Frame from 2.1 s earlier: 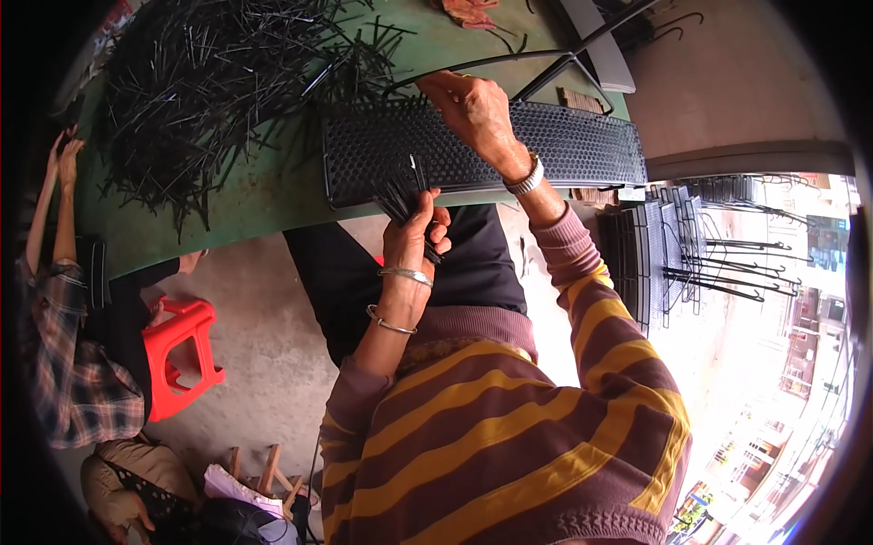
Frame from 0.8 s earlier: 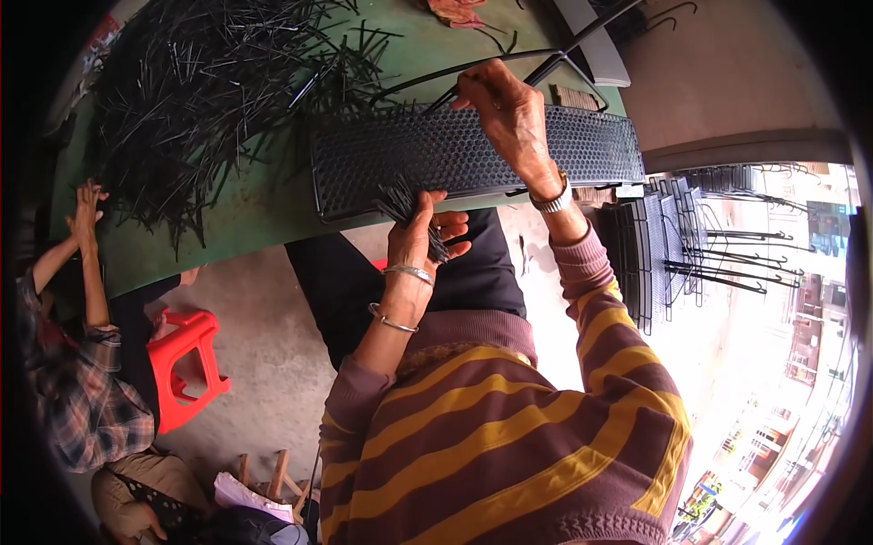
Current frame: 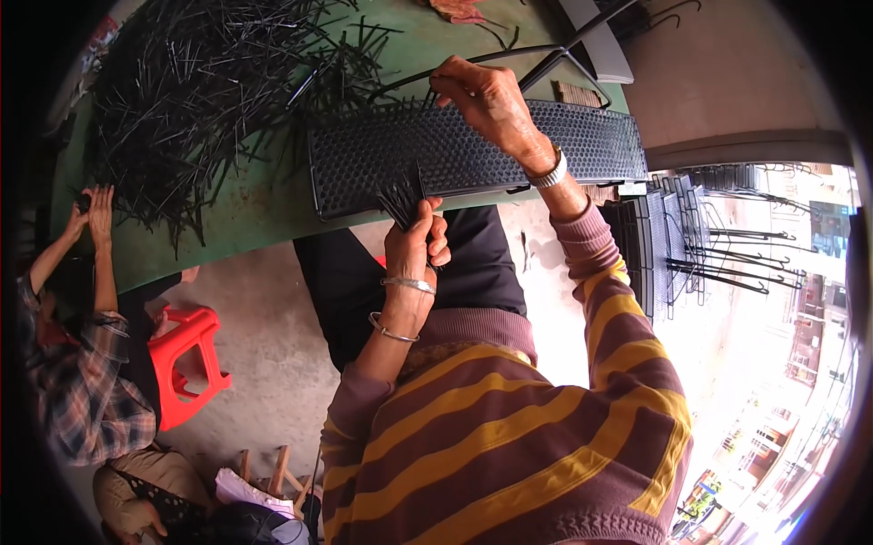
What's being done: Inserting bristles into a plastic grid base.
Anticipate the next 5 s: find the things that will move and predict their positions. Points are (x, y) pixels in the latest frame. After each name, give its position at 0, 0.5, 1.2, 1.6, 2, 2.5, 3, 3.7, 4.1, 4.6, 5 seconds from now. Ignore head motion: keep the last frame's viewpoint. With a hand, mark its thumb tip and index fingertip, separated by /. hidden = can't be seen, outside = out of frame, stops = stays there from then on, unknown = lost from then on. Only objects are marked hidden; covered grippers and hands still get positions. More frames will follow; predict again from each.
single black bristle: hidden hidden hidden (444, 175) (450, 171) (455, 93) (452, 96) (451, 97) (448, 97) (448, 97) hidden
left hand: (424, 199)/(438, 205) (418, 197)/(433, 204) (430, 187)/(441, 195) (439, 186)/(449, 193) (442, 182)/(452, 186) (431, 193)/(447, 195) stops
right hand: (443, 86)/(441, 82) (438, 95)/(436, 92) (431, 155)/(436, 162) (447, 154)/(443, 158) (453, 148)/(452, 150) (484, 78)/(481, 74) (475, 79)/(473, 77) (469, 83)/(467, 81) (461, 91)/(459, 87) stops

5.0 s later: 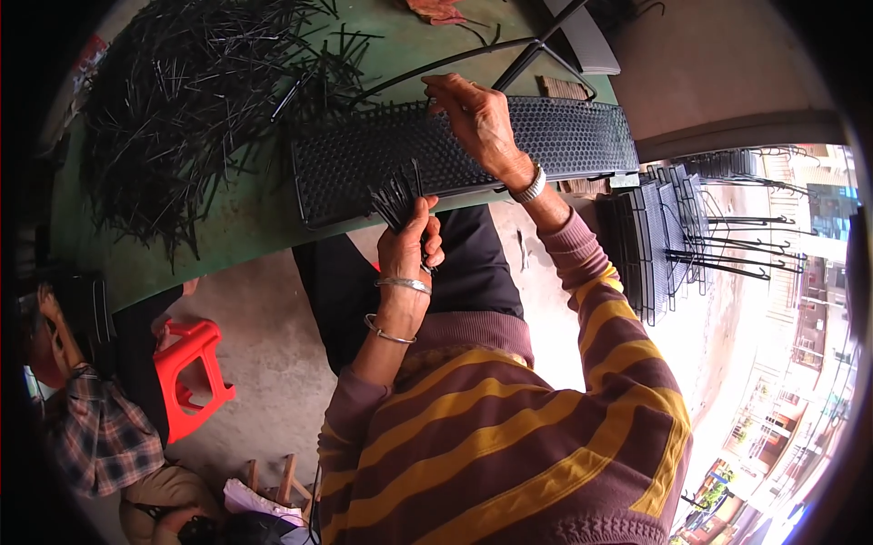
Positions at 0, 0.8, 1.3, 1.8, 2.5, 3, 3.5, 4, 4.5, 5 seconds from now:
bundle of black bristles: (400, 200) (397, 201) (402, 203) (416, 205) (407, 200) (402, 199) (412, 197) (419, 208) stops
single black bristle: hidden hidden (451, 121) (450, 93) hidden hidden hidden hidden hidden hidden
single black bristle: hidden hidden hidden hidden hidden hidden (447, 179) (464, 93) stops
left hand: (420, 197)/(434, 203) (424, 192)/(440, 200) (422, 187)/(439, 196) (432, 197)/(445, 202) (429, 191)/(440, 201) (429, 192)/(441, 199) (442, 190)/(450, 197) (433, 199)/(449, 201) (434, 201)/(450, 204) (438, 204)/(453, 204)
right hand: (441, 95)/(432, 85) (424, 162)/(422, 166) (475, 97)/(470, 95) (471, 77)/(466, 75) (445, 101)/(442, 96) (438, 161)/(425, 154) (453, 156)/(451, 159) (492, 75)/(489, 72) (492, 76)/(483, 68) (493, 83)/(481, 72)

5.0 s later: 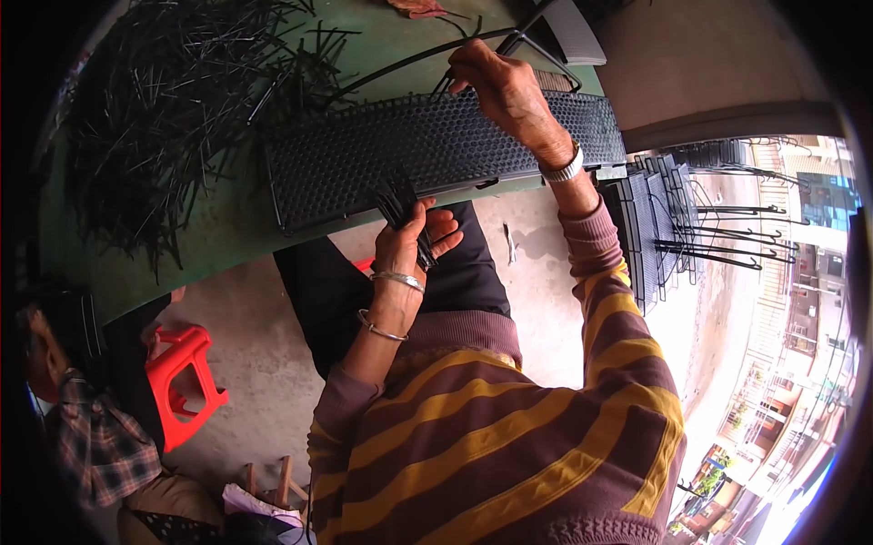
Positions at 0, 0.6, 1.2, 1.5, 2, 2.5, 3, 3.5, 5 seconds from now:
bundle of black bristles: (398, 206) (399, 206) (391, 197) (396, 194) (397, 197) (397, 197) (397, 200) (408, 190) (406, 190)
single black bristle: hidden hidden hidden (431, 184) (464, 86) hidden hidden hidden hidden
left hand: (419, 203)/(433, 202) (417, 201)/(431, 203) (416, 190)/(428, 193) (421, 188)/(433, 196) (416, 192)/(430, 199) (422, 187)/(435, 194) (423, 184)/(435, 191) (425, 186)/(438, 192) (430, 179)/(440, 188)
right hand: (472, 76)/(460, 66) (460, 78)/(456, 75) (452, 115)/(447, 101) (434, 153)/(432, 156) (489, 69)/(484, 68) (457, 93)/(453, 88) (463, 132)/(456, 129) (495, 76)/(495, 74) (522, 90)/(523, 87)

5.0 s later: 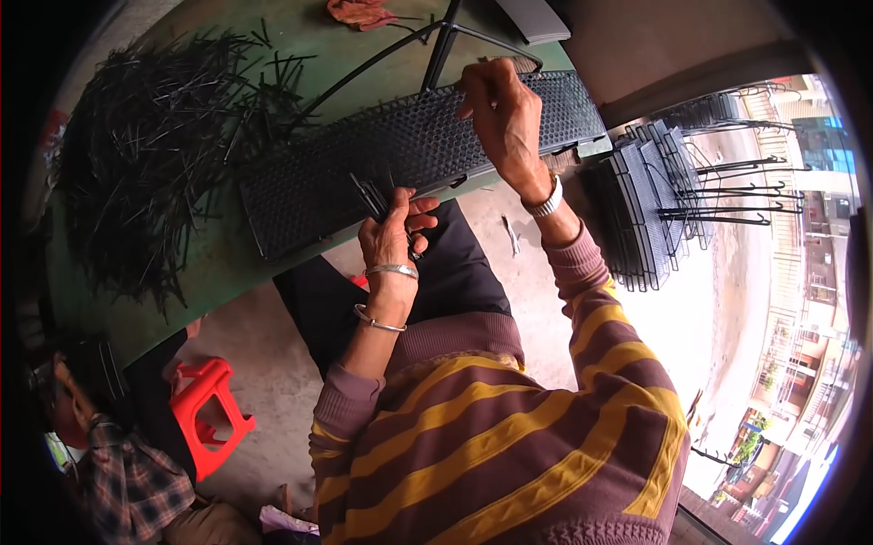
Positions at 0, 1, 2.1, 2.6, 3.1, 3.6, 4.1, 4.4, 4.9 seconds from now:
bundle of black bristles: (378, 202) (389, 193) (401, 203) (402, 197) (396, 185) (398, 192) (404, 193) (404, 196) (415, 198)
single black bristle: hidden hidden hidden hidden hidden hidden hidden (439, 176) (453, 84)
left hand: (399, 187)/(413, 194) (412, 180)/(426, 182) (415, 194)/(431, 194) (415, 190)/(428, 197) (410, 189)/(423, 193) (411, 186)/(425, 190) (425, 182)/(438, 186) (426, 177)/(441, 186) (430, 190)/(445, 197)
right hand: (473, 80)/(474, 77) (437, 95)/(437, 82) (457, 68)/(452, 67) (445, 76)/(442, 75) (436, 72)/(435, 73) (445, 81)/(440, 76) (429, 141)/(428, 146) (448, 137)/(444, 143) (481, 64)/(477, 61)

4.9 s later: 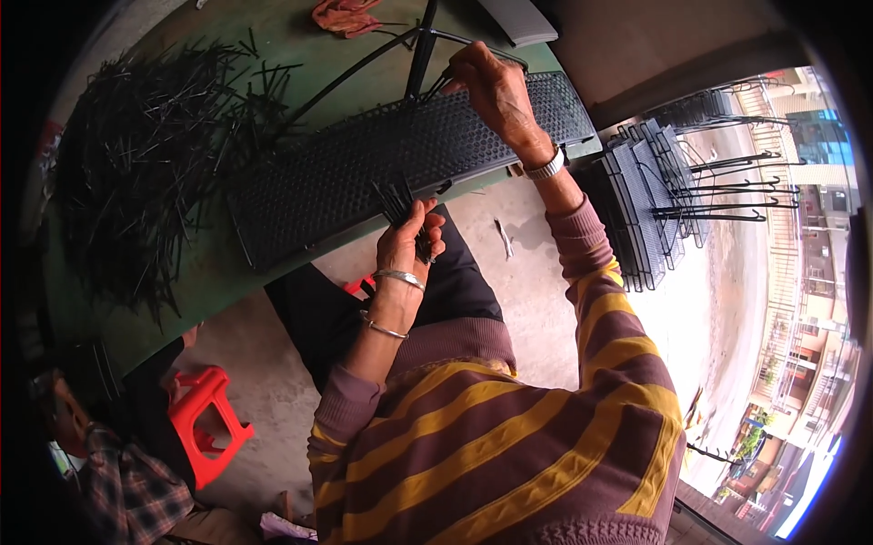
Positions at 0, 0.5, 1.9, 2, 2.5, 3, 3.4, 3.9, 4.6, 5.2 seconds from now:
bundle of black bristles: (400, 204) (403, 205) (417, 192) (405, 197) (430, 200) (429, 194) (426, 189) (424, 199) (429, 195) (433, 196)
single black bristle: hidden hidden hidden (450, 155) (456, 82) hidden hidden hidden hidden hidden
single black bristle: hidden hidden hidden hidden hidden hidden hidden (467, 129) (464, 81) (463, 82)
left hand: (414, 196)/(430, 202) (416, 202)/(431, 206) (439, 188)/(452, 195) (430, 185)/(444, 193) (444, 197)/(463, 204) (441, 196)/(453, 205) (440, 184)/(453, 192) (439, 189)/(454, 196) (443, 197)/(456, 201) (448, 194)/(463, 200)
right hand: (462, 67)/(457, 64) (466, 72)/(449, 62) (445, 149)/(445, 153) (472, 120)/(468, 123) (477, 65)/(475, 65) (451, 84)/(448, 83) (444, 156)/(440, 156) (493, 101)/(484, 101) (496, 60)/(485, 58) (485, 65)/(477, 63)

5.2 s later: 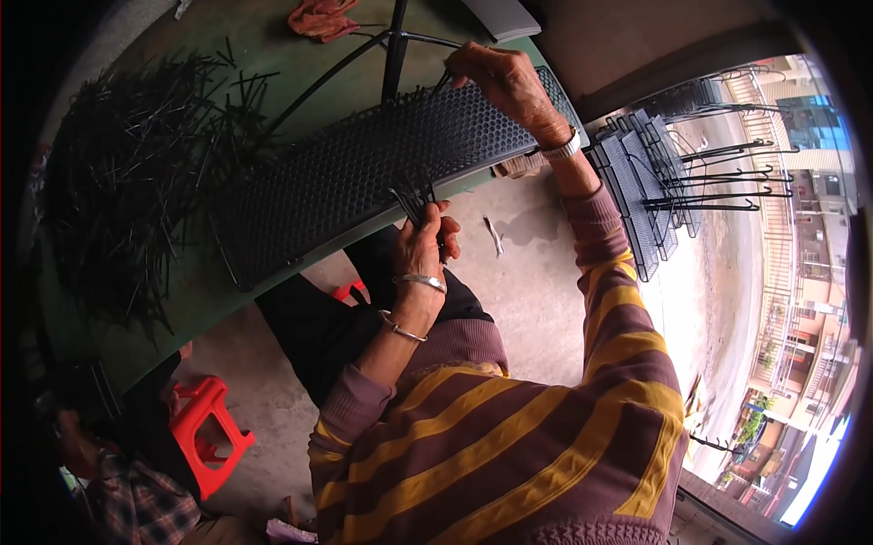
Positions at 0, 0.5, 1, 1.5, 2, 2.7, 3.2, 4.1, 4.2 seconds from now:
right hand: (463, 66)/(455, 64) (466, 77)/(456, 70) (445, 72)/(439, 71) (448, 86)/(446, 70) (436, 155)/(428, 154) (483, 66)/(479, 61) (485, 65)/(479, 59) (457, 73)/(451, 61) (456, 77)/(454, 65)

